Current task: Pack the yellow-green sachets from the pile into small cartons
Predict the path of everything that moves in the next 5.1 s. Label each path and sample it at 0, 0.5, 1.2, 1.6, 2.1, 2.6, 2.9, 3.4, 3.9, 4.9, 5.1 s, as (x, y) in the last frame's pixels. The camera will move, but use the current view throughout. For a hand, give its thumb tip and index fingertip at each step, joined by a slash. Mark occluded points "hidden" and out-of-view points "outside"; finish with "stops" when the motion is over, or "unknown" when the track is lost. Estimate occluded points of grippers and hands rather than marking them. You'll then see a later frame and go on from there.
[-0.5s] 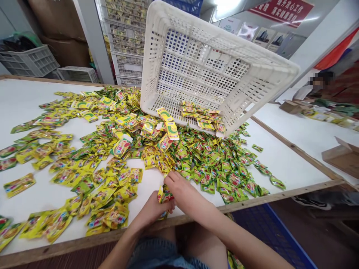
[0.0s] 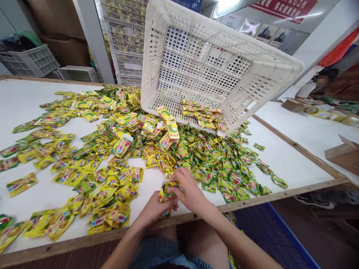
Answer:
small yellow-green carton: (166, 200) (165, 202) (161, 204) (161, 203) (189, 202) hidden hidden hidden hidden hidden hidden
small yellow-green carton: (165, 142) (165, 142) (165, 142) (165, 142) (165, 142) (166, 141) (163, 167) (153, 194) (160, 195) (162, 200) (164, 196)
small yellow-green carton: (173, 129) (173, 129) (173, 129) (173, 129) (173, 129) (172, 128) (169, 148) (161, 157) stops
green sachet: hidden hidden hidden hidden hidden hidden hidden (187, 175) (190, 175) (180, 178) (185, 169)
left hand: (178, 199)/(177, 203) (174, 196)/(170, 188) (161, 192)/(163, 187) (161, 189)/(162, 188) (163, 195)/(165, 186) (165, 194)/(167, 191) (150, 177)/(160, 177) (156, 184)/(158, 183) (168, 184)/(170, 182) (169, 193)/(169, 187) (172, 187)/(171, 178)
right hand: (171, 188)/(171, 184) (171, 193)/(170, 198) (170, 191)/(167, 187) (167, 186)/(166, 189) (193, 193)/(189, 193) (173, 147)/(162, 139) (165, 171)/(159, 160) (187, 177)/(186, 170) (193, 172)/(192, 170) (181, 176)/(180, 176) (188, 167)/(186, 166)

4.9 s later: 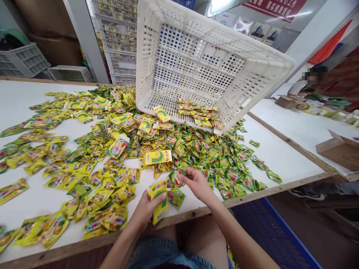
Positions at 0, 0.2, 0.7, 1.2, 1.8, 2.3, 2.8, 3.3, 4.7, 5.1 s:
small yellow-green carton: (159, 201) (162, 197) (165, 201) (166, 200) (167, 199) (164, 200) (165, 202) (165, 203) (169, 199) (168, 196)
green sachet: (177, 178) (182, 169) (177, 179) (170, 183) (168, 184) hidden hidden hidden hidden hidden
left hand: (167, 193)/(167, 187) (169, 187)/(169, 178) (178, 197)/(177, 190) (181, 197)/(180, 190) (179, 195)/(178, 191) (177, 194)/(174, 186) (166, 195)/(166, 189) (163, 194)/(166, 190) (168, 194)/(165, 182) (172, 194)/(163, 182)
right hand: (179, 176)/(178, 175) (185, 167)/(183, 166) (179, 176)/(178, 176) (177, 179)/(170, 178) (172, 183)/(167, 184) (169, 187)/(170, 192) (173, 189)/(170, 190) (169, 191)/(166, 188) (174, 190)/(172, 189) (171, 189)/(170, 187)

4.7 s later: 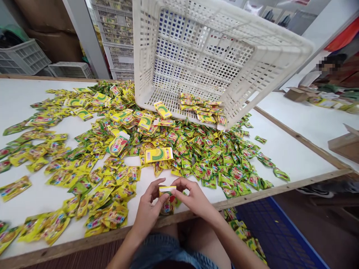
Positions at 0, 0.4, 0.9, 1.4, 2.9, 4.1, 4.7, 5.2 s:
left hand: (167, 194)/(165, 181) (172, 194)/(163, 181) (174, 195)/(165, 178) (172, 195)/(164, 180) (169, 193)/(173, 189) (170, 190)/(172, 190) stops

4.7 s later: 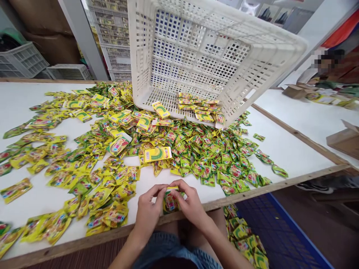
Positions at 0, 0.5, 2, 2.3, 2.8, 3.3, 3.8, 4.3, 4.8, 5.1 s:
small yellow-green carton: (157, 154) (157, 154) (142, 188) (151, 204) (153, 197) (165, 199) (160, 200) stops
green sachet: hidden hidden (175, 196) (175, 196) (175, 196) (183, 200) (182, 189) (169, 185) (166, 182) (163, 184)
yellow sachet: hidden hidden hidden (182, 179) (188, 181) (188, 180) (188, 180) (173, 177) (165, 177) (162, 179)
left hand: (165, 189)/(169, 187) (169, 195)/(169, 188) (151, 179)/(150, 176) (159, 190)/(164, 184) (167, 192)/(168, 185) (177, 206)/(182, 196) (173, 195)/(174, 190) (177, 197)/(174, 193) (174, 194)/(172, 192) (174, 194)/(170, 191)
right hand: (173, 189)/(170, 187) (174, 193)/(170, 188) (179, 170)/(178, 170) (188, 177)/(189, 178) (184, 183)/(188, 180) (187, 180)/(188, 179) (184, 183)/(186, 182) (175, 182)/(170, 179) (166, 180)/(166, 177) (163, 179)/(165, 179)

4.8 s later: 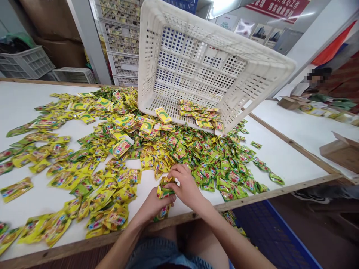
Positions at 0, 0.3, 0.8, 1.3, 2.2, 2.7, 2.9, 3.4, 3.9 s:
small yellow-green carton: (164, 201) (163, 201) (161, 202) (162, 204) (163, 204) (188, 201) (251, 230) hidden hidden
small yellow-green carton: (122, 147) (122, 147) (122, 147) (122, 147) (122, 147) (122, 147) (121, 146) (124, 167) (153, 175)
yellow-green sachets: hidden hidden hidden hidden hidden hidden hidden (187, 176) (184, 194)
left hand: (176, 198)/(173, 196) (176, 197)/(172, 194) (169, 193)/(169, 187) (162, 194)/(159, 190) (163, 189)/(164, 190) (161, 181)/(162, 174) (132, 150)/(122, 139) (132, 167)/(131, 164) (158, 175)/(156, 178)
right hand: (168, 184)/(168, 180) (165, 182)/(167, 182) (163, 195)/(162, 194) (167, 192)/(165, 188) (168, 187)/(166, 189) (198, 193)/(194, 191) (246, 208)/(245, 204) (184, 180)/(181, 177) (185, 197)/(184, 185)

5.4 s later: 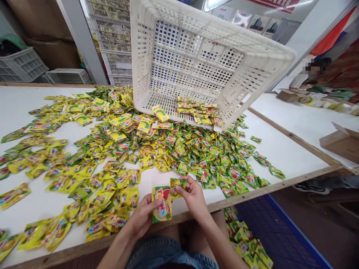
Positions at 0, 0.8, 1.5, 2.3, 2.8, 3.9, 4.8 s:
small yellow-green carton: (162, 203) (160, 202) (163, 204) (164, 197) (165, 201) (161, 194) (160, 203)
yellow-green sachets: (178, 186) (180, 178) (181, 182) (172, 175) (170, 182) (165, 182) (163, 188)
left hand: (163, 196)/(170, 189) (163, 194)/(167, 188) (166, 196)/(168, 189) (175, 196)/(173, 196) (177, 197)/(173, 196) (171, 189)/(170, 186) (166, 190)/(169, 188)
right hand: (177, 186)/(180, 180) (183, 178)/(185, 177) (180, 180)/(181, 182) (173, 175)/(170, 175) (169, 184)/(172, 185) (168, 183)/(169, 178) (166, 189)/(168, 188)

